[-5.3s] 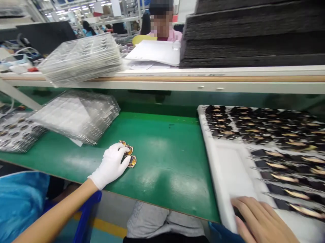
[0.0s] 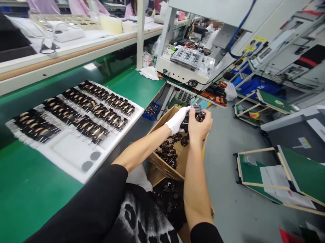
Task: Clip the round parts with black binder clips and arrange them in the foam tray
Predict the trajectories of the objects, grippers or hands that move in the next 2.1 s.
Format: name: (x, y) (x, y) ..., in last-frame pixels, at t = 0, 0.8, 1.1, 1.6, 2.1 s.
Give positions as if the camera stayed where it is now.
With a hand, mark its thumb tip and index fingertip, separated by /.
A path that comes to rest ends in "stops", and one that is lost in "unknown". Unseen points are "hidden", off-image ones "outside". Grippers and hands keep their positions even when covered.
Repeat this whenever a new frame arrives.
handful of black binder clips: (196, 117) outside outside outside (5, 203)
right hand: (193, 110)/(199, 111) outside outside (10, 209)/outside (24, 215)/(13, 193)

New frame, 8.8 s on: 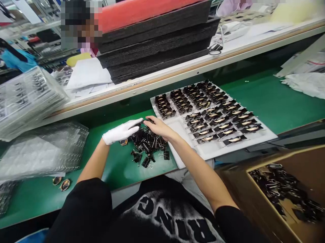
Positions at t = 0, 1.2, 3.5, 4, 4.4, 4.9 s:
cardboard box of binder clips: (289, 196) (289, 196) (306, 213) outside outside outside
left hand: (139, 128)/(142, 119) (152, 118)/(152, 116) (261, 225)/(242, 203) (288, 238)/(275, 216) (290, 236)/(290, 223) outside/(313, 239)
right hand: (144, 121)/(144, 117) (197, 176)/(193, 170) unknown

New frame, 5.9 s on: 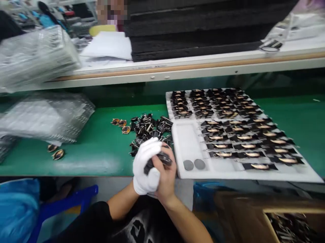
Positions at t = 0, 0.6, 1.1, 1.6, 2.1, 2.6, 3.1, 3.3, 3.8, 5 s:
gold round watch case: (126, 130) (126, 130) (126, 130) (126, 130) (126, 130) (125, 130) (137, 126) (140, 130) (143, 129) (147, 125)
grey round disc: (200, 164) (200, 164) (200, 164) (200, 164) (198, 164) (191, 151) (140, 131) (139, 136) (144, 132) (148, 129)
handful of grey round discs: (159, 161) (108, 144) (107, 144) (117, 149) (119, 151) stops
left hand: (153, 167)/(157, 149) (101, 141)/(108, 135) (106, 143)/(110, 133) (114, 146)/(115, 135) (119, 142)/(124, 134) (125, 128)/(120, 128) (132, 122)/(136, 119) (131, 128)/(142, 122) (136, 128)/(142, 125) (128, 107)/(128, 113)
right hand: (153, 155)/(153, 152) (108, 146)/(111, 135) (115, 151)/(109, 136) (123, 188)/(110, 180) (206, 168)/(195, 159) (190, 151)/(187, 151) (139, 131)/(140, 129) (139, 134)/(142, 129) (142, 130)/(142, 126) (147, 127)/(148, 124)

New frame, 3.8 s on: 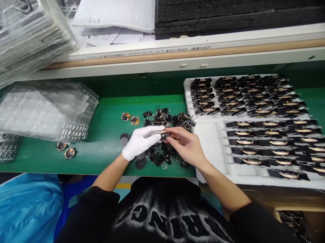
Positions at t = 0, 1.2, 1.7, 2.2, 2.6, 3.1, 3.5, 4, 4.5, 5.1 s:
gold round watch case: (165, 134) (175, 133) (171, 141) (176, 144) (185, 135) (179, 138) (187, 131) (188, 137) (180, 141) (190, 129)
grey round disc: (165, 136) (172, 136) (169, 144) (174, 146) (182, 137) (177, 140) (184, 133) (185, 139) (178, 141) (188, 129)
black binder clip: (147, 115) (148, 109) (163, 139) (165, 140) (166, 139) (170, 141) (180, 129) (198, 132) (192, 137) (202, 127)
black binder clip: hidden hidden hidden hidden hidden (152, 126) (152, 126) (146, 120) (166, 130) (174, 132)
left hand: (159, 135)/(163, 128) (145, 104)/(143, 110) (165, 145)/(152, 142) (163, 145)/(152, 143) (153, 140)/(149, 142) (159, 140)/(151, 143) (148, 117)/(152, 122) (142, 116)/(136, 124) (167, 131)/(162, 138) (168, 136)/(164, 141)
right hand: (167, 139)/(165, 131) (178, 139)/(175, 132) (174, 154)/(170, 147) (177, 152)/(173, 145) (183, 139)/(179, 135) (178, 143)/(174, 137) (186, 135)/(182, 124) (190, 140)/(184, 132) (180, 148)/(176, 139) (192, 128)/(190, 124)

